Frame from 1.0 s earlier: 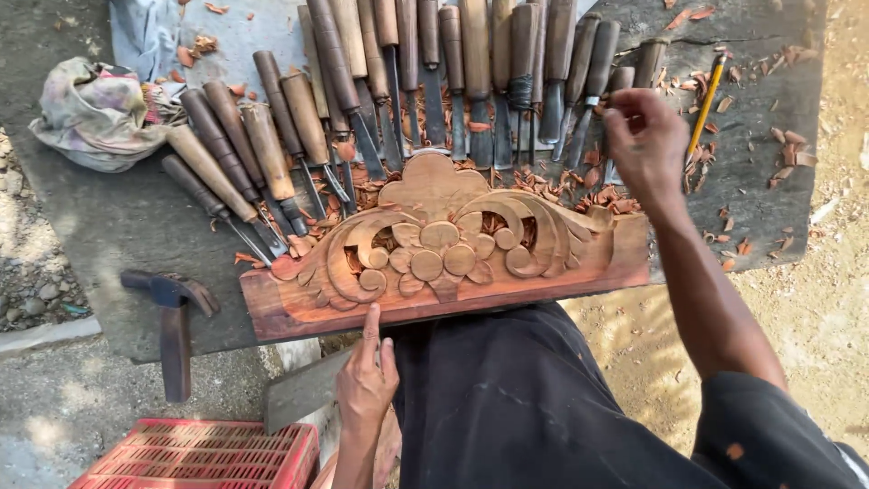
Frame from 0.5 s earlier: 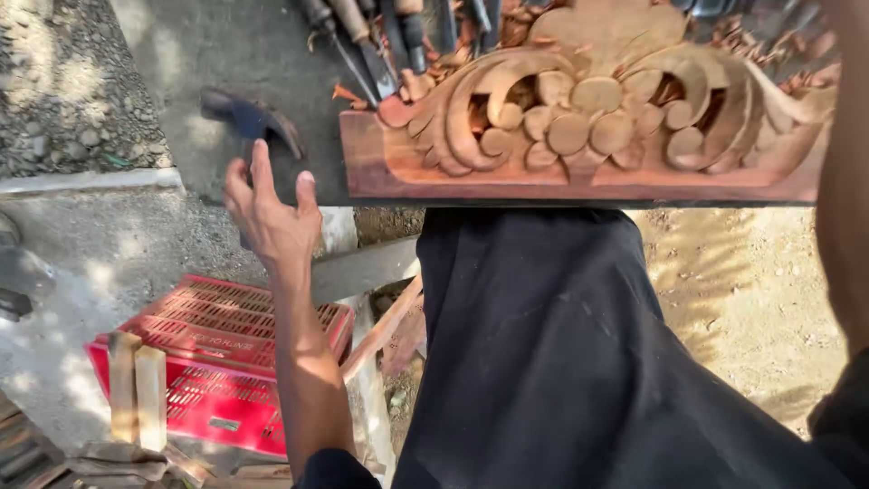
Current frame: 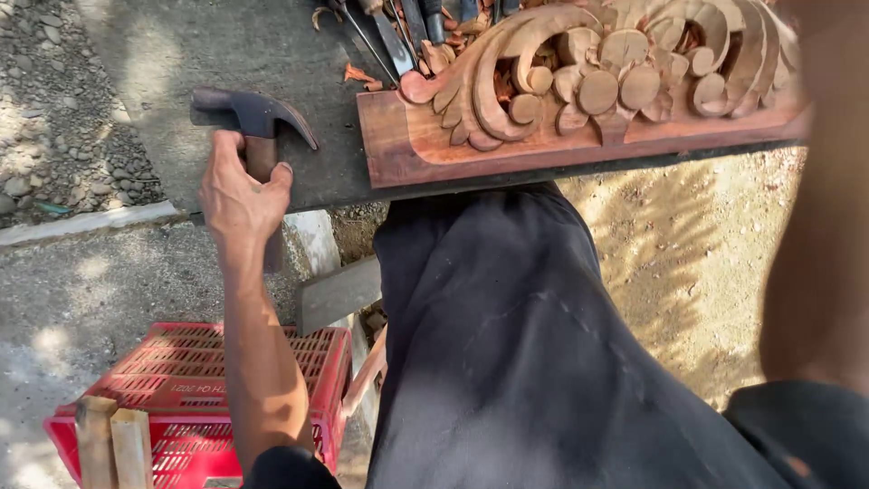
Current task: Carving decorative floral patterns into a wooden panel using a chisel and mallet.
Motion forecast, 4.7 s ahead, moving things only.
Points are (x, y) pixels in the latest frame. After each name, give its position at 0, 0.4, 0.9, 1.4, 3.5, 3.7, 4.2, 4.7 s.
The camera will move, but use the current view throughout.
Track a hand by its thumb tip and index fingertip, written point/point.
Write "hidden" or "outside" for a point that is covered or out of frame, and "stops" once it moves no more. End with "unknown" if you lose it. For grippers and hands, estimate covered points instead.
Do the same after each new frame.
claw hammer: (261, 152) (255, 200) (563, 267) (571, 168) (454, 118) (564, 146) (418, 81) (525, 115)
wood-handled chisel with black ferrule: (699, 48) (651, 136) hidden hidden hidden hidden hidden hidden
left hand: (280, 160)/(241, 138) (300, 163)/(270, 137) (599, 256)/(594, 202) (625, 126)/(676, 91) (643, 157)/(648, 78) (599, 146)/(608, 119) (565, 148)/(543, 82) (632, 114)/(628, 85)

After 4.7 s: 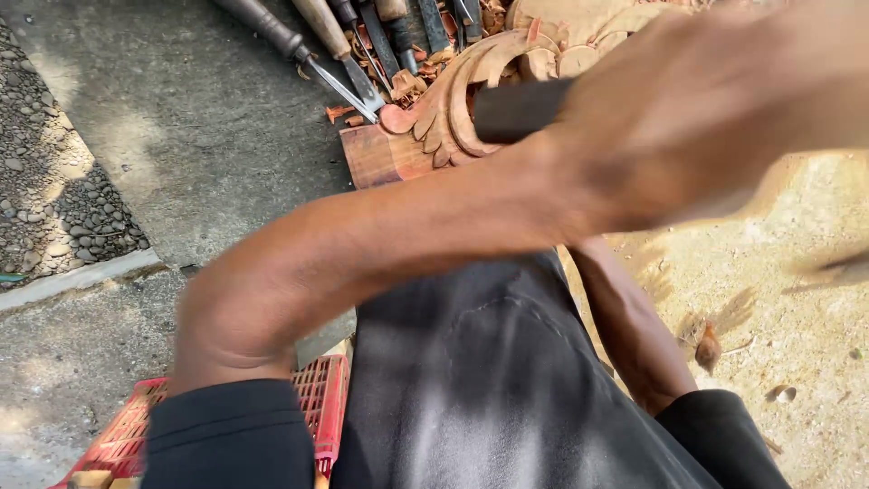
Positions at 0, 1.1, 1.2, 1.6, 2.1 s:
claw hammer: (543, 109) (281, 250) (285, 241) (267, 242) (244, 194)
left hand: (635, 98)/(629, 71) (309, 238)/(267, 245) (313, 234)/(271, 238) (297, 235)/(253, 237) (275, 200)/(230, 180)
right hand: (539, 166)/(566, 137) outside outside outside outside

